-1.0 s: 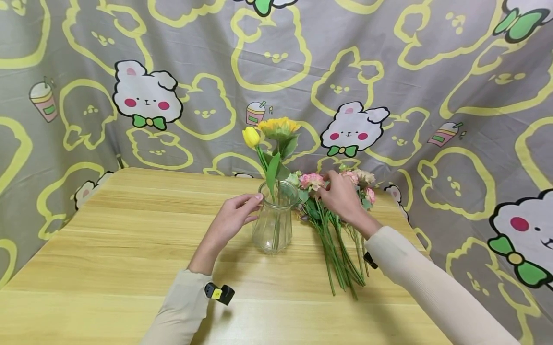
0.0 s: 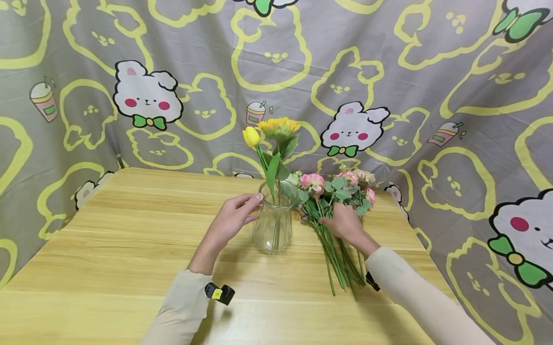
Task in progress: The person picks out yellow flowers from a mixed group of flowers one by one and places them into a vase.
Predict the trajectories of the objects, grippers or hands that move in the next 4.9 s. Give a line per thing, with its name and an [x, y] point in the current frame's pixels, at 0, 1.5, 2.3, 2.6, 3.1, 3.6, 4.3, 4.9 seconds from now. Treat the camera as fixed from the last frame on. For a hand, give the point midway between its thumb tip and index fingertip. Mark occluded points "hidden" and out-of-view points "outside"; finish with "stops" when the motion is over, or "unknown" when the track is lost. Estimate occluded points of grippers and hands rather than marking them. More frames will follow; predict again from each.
pink flower sprig with leaves: [320, 200] [320, 201] [320, 201] [324, 197] [333, 182] [353, 177] [358, 192] [359, 198]
right hand: [326, 221] [325, 220] [328, 222] [333, 218] [337, 206] [356, 203] [362, 217] [362, 226]

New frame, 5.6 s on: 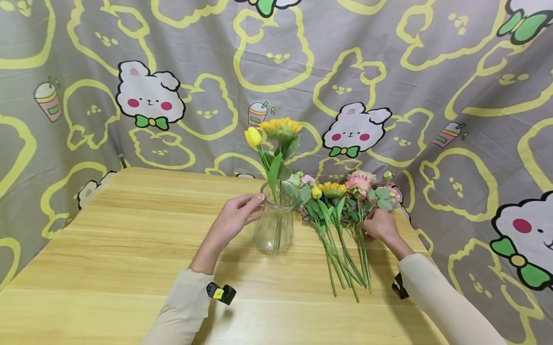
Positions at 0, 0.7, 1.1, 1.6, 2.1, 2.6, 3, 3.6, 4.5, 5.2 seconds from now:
right hand: [365, 228] [365, 228] [365, 226] [362, 216] [341, 221] [331, 229] [329, 233] [330, 233] [333, 229] [331, 223]

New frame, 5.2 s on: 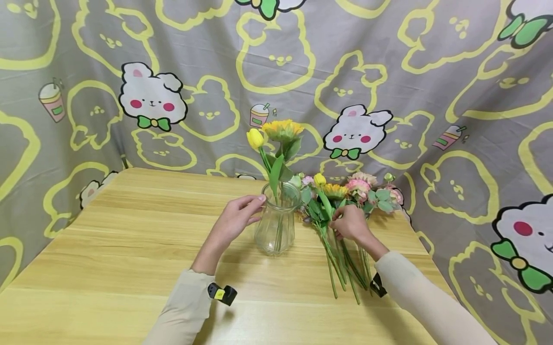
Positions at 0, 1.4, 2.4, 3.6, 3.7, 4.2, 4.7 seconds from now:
yellow tulip: [331, 213] [328, 191] [348, 142] [322, 153] [319, 155] [307, 159] [296, 175]
right hand: [332, 225] [328, 200] [340, 153] [313, 168] [311, 170] [302, 177] [297, 181]

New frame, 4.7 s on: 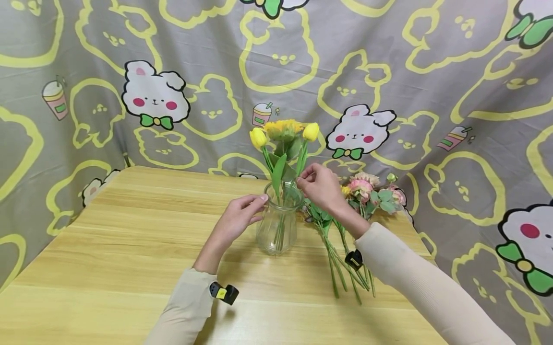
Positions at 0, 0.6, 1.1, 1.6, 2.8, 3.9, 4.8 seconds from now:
right hand: [300, 180] [296, 178] [293, 182] [295, 183] [307, 175] [340, 206] [344, 221]

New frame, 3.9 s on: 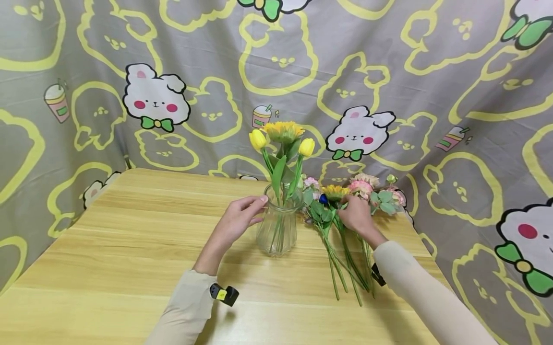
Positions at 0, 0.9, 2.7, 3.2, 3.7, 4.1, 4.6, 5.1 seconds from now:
yellow sunflower: [336, 197] [337, 198] [335, 196] [334, 188] [333, 177] [335, 170] [342, 162] [351, 157]
right hand: [340, 207] [344, 222] [349, 218] [344, 209] [336, 198] [335, 194] [335, 188] [338, 180]

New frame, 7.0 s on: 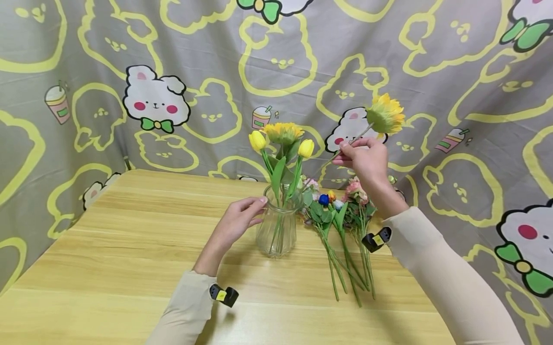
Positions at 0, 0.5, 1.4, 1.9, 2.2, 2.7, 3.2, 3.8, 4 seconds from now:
yellow sunflower: [375, 125] [346, 128] [310, 140] [301, 151] [301, 156] stops
right hand: [346, 144] [323, 157] [297, 175] [291, 184] [292, 186] stops

